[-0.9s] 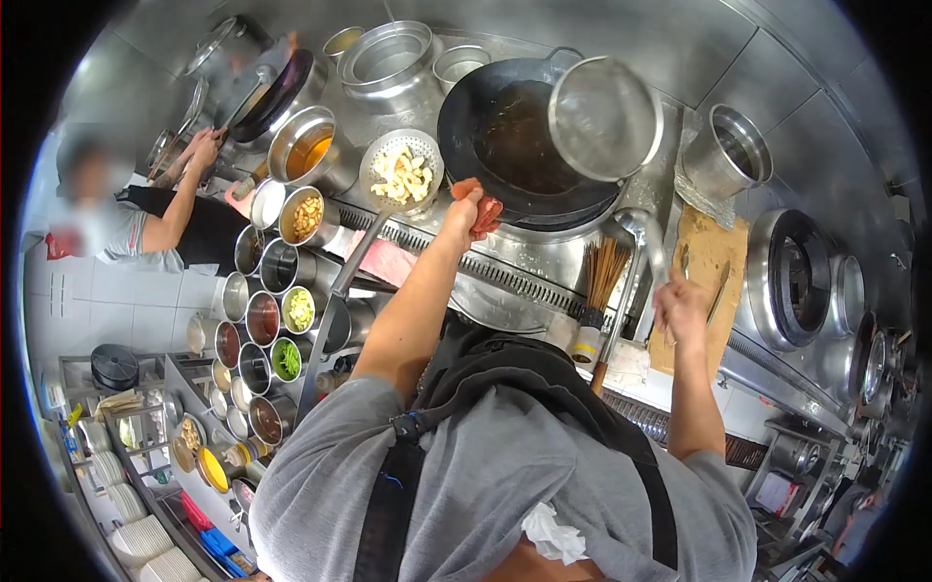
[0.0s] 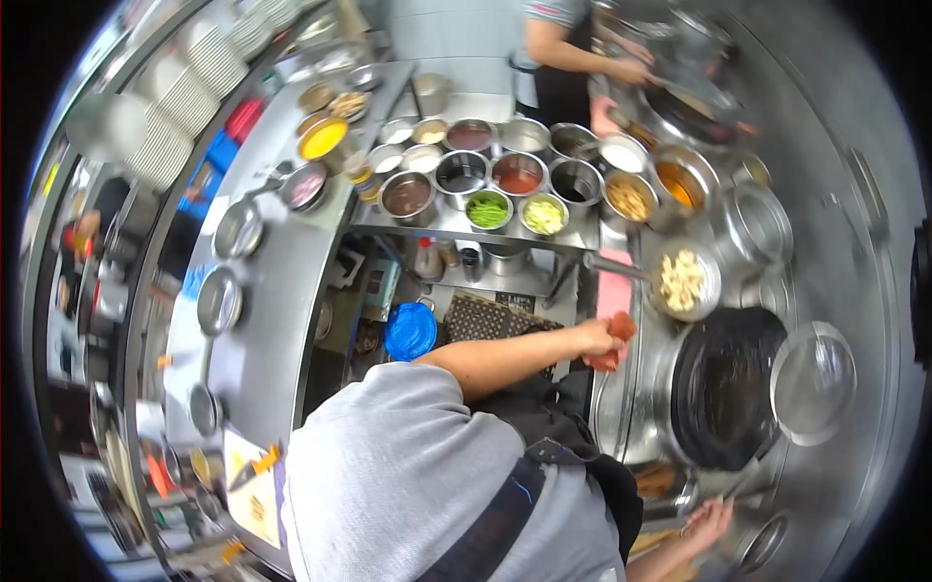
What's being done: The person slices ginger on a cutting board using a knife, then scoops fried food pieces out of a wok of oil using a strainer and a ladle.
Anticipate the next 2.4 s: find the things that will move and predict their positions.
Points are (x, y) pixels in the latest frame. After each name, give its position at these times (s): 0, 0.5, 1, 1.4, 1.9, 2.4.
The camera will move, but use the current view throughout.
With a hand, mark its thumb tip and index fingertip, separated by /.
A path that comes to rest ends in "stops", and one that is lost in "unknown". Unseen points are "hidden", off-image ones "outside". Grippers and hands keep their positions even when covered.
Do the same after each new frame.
round metal mesh strainer: (813, 383) (799, 477) (771, 553) (773, 545) stops
reddish-orange cloth: (615, 340) (589, 327) (650, 353) (688, 373) (680, 348) (693, 377)
left hand: (621, 341)/(617, 339) (602, 330)/(604, 318) (668, 352)/(667, 353) (713, 358)/(701, 372) (699, 346)/(692, 352) (705, 381)/(704, 382)
right hand: (719, 498)/(725, 491) (726, 515)/(732, 509) (714, 578)/(707, 580) outside (579, 524)/(573, 525) (576, 523)/(583, 529)

